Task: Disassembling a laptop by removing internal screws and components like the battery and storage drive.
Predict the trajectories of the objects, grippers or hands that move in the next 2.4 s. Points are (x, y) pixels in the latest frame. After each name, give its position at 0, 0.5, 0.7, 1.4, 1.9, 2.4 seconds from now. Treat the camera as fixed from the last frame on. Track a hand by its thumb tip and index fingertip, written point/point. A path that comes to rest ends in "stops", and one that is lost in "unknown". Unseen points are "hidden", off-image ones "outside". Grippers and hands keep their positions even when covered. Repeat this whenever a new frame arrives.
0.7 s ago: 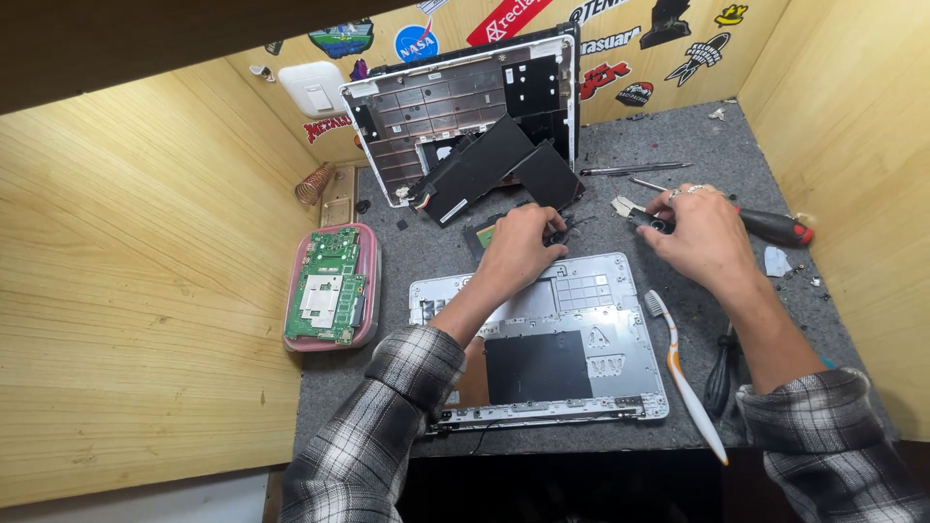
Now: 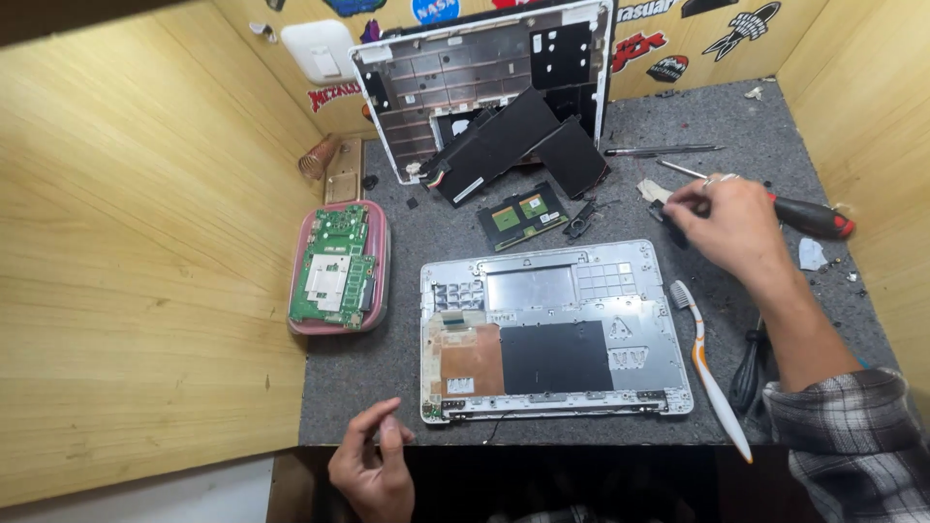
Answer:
left hand: (389, 419)/(397, 403) (416, 419)/(422, 406) (426, 417)/(431, 404) (431, 415)/(436, 400) (429, 415)/(435, 404) (428, 413)/(427, 412)
right hand: (670, 211)/(672, 207) (728, 168)/(719, 170) (723, 167)/(717, 170) (720, 170)/(713, 174) (707, 179)/(702, 184) (675, 217)/(675, 211)

